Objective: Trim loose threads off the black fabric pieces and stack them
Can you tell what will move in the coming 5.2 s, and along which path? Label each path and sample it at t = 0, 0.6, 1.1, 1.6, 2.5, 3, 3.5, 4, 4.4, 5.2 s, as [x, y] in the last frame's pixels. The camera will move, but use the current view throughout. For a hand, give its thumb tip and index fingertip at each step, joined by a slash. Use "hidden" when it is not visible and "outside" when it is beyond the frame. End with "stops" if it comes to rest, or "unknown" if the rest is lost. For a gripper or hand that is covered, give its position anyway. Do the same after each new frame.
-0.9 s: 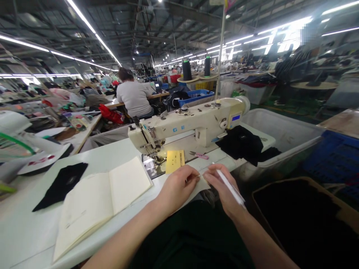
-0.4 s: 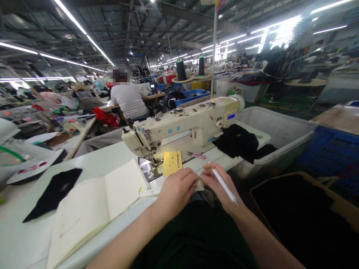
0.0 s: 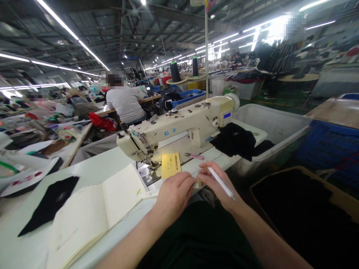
white pen: [222, 183] [226, 180] [237, 174] [196, 198] [194, 193] [192, 192] [191, 192] [190, 193] [191, 191] [196, 184]
cream paper strip: [196, 185] [198, 183] [194, 181] [204, 180] [200, 207] [198, 190] [197, 187] [203, 185] [201, 185] [205, 205]
small yellow tape piece: [139, 192] [146, 186] hidden hidden [174, 182] [175, 189] [175, 188] [177, 187] [176, 184] [168, 179]
left hand: [193, 184]/[196, 185] [193, 185]/[198, 182] [181, 183]/[184, 181] [182, 185]/[183, 187] [179, 183]/[176, 190] [176, 185]/[174, 190] [176, 183]/[175, 187] [177, 181]/[177, 184] [177, 176]/[175, 182] [172, 181]/[178, 181]
right hand: [198, 175]/[201, 168] [202, 174]/[203, 166] [213, 165]/[217, 159] [188, 188]/[181, 180] [181, 190]/[180, 176] [183, 188]/[181, 176] [186, 187]/[180, 177] [188, 186]/[178, 178] [187, 184]/[178, 176] [183, 183]/[181, 166]

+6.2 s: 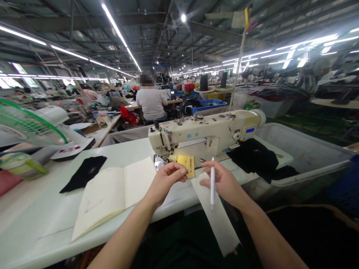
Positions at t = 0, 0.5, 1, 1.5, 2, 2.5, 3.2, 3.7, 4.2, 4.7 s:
white pen: [213, 185] [211, 188] [215, 179] [221, 184] [222, 179] [210, 186] [199, 189] [200, 194] [197, 196] [195, 192]
cream paper strip: [215, 212] [224, 213] [232, 211] [231, 205] [225, 192] [226, 199] [228, 202] stops
small yellow tape piece: [186, 173] [193, 181] [199, 190] [206, 209] [200, 210] [200, 195] [200, 200] stops
left hand: [187, 169]/[185, 172] [194, 183]/[193, 179] [199, 194]/[200, 192] [203, 215]/[212, 199] [202, 221]/[204, 197] [195, 196]/[198, 188] [192, 203]/[199, 196] [193, 204]/[200, 197] [195, 203]/[203, 196] [193, 201]/[204, 194]
right hand: [201, 182]/[200, 168] [196, 184]/[197, 176] [199, 190]/[200, 183] [199, 184]/[202, 183] [203, 178]/[204, 171] [205, 190]/[202, 179] [202, 194]/[199, 182] [204, 199]/[200, 185] [203, 200]/[200, 187] [203, 201]/[196, 185]

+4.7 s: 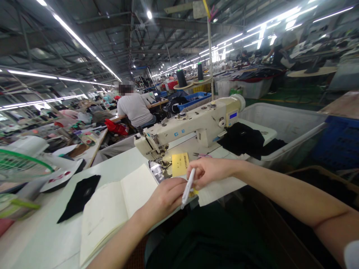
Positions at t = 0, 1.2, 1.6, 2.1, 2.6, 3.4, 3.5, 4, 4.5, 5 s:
white pen: [188, 187] [190, 169] [190, 165] [250, 161] [236, 175] [236, 180] [236, 180] [233, 184] [231, 184] [233, 181]
cream paper strip: [220, 188] [219, 182] [217, 178] [197, 168] [202, 171] [200, 170] [200, 170] [203, 193] [205, 182] [205, 181]
small yellow tape piece: [194, 193] hidden [192, 171] [167, 171] hidden hidden hidden hidden hidden hidden
left hand: [188, 196]/[197, 187] [194, 174]/[191, 179] [194, 171]/[190, 176] [171, 171]/[168, 174] [205, 184]/[203, 168] [205, 175]/[211, 172] [206, 176]/[210, 173] [204, 170]/[207, 173] stops
right hand: [196, 194]/[189, 181] [193, 172]/[192, 163] [192, 166]/[195, 157] [230, 155]/[234, 150] [215, 167]/[222, 162] [210, 168]/[214, 162] [210, 168]/[214, 162] [210, 170]/[213, 165] [211, 172]/[213, 163] [210, 170]/[214, 160]

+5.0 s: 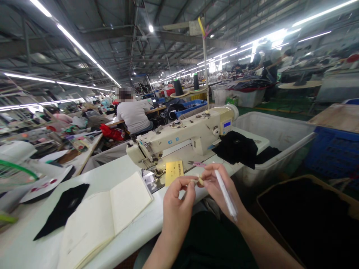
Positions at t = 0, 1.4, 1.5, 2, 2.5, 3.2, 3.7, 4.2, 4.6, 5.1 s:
white pen: [225, 194] [224, 182] [224, 182] [223, 182] [222, 186] [223, 183] [224, 188] [215, 179] [223, 147] [213, 137]
cream paper strip: [197, 194] [195, 193] [195, 193] [194, 194] [195, 192] [186, 178] [189, 180] [181, 187] [187, 152] [183, 145]
small yellow tape piece: hidden hidden hidden hidden hidden hidden [156, 187] [149, 195] [160, 160] [158, 151]
left hand: [193, 182]/[198, 185] [191, 182]/[193, 186] [191, 182]/[192, 185] [191, 180]/[190, 184] [192, 182]/[191, 180] [188, 188]/[193, 182] [198, 181]/[197, 171] [196, 169]/[198, 173] [167, 165]/[162, 151] [166, 151]/[166, 155]
right hand: [202, 181]/[206, 171] [197, 180]/[199, 169] [197, 181]/[199, 169] [197, 181]/[198, 170] [197, 181]/[197, 170] [198, 176]/[200, 169] [201, 178]/[205, 171] [199, 171]/[203, 165] [207, 142]/[212, 136] [200, 134]/[204, 128]

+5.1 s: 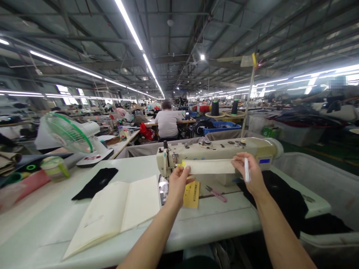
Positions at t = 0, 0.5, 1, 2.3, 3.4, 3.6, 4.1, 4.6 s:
white pen: [247, 170] [256, 170] [251, 169] [237, 163] [237, 161] [242, 158] [244, 159] [227, 175]
cream paper strip: [210, 167] [218, 164] [213, 166] [208, 159] stops
small yellow tape piece: [184, 164] [191, 160] [187, 163] [183, 159] stops
left hand: [192, 167]/[190, 170] [198, 165]/[195, 162] [194, 167]/[189, 169] [187, 157]/[186, 163] [187, 159]/[190, 165] [186, 159]/[190, 164] [181, 160]/[190, 165] [180, 159]/[191, 165]
right hand: [232, 161]/[237, 157] [241, 160]/[247, 155] [236, 160]/[241, 154] [230, 154]/[236, 151] [230, 154]/[239, 150] [231, 153]/[242, 148] [234, 152]/[243, 149] [225, 163]/[227, 157]

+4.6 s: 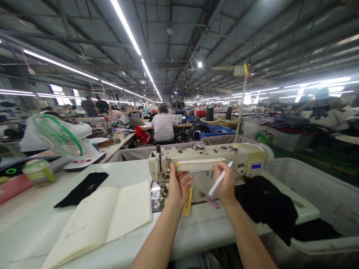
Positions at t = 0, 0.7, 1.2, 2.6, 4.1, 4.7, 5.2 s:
white pen: [219, 181] [208, 180] [207, 177] [196, 180] [192, 180] stops
left hand: [173, 164]/[184, 170] [184, 179]/[190, 162] [186, 182]/[186, 163] [179, 184]/[181, 167] stops
right hand: [217, 168]/[219, 162] [206, 171]/[203, 162] [208, 172]/[203, 162] [183, 165]/[185, 166] [181, 165]/[182, 167] stops

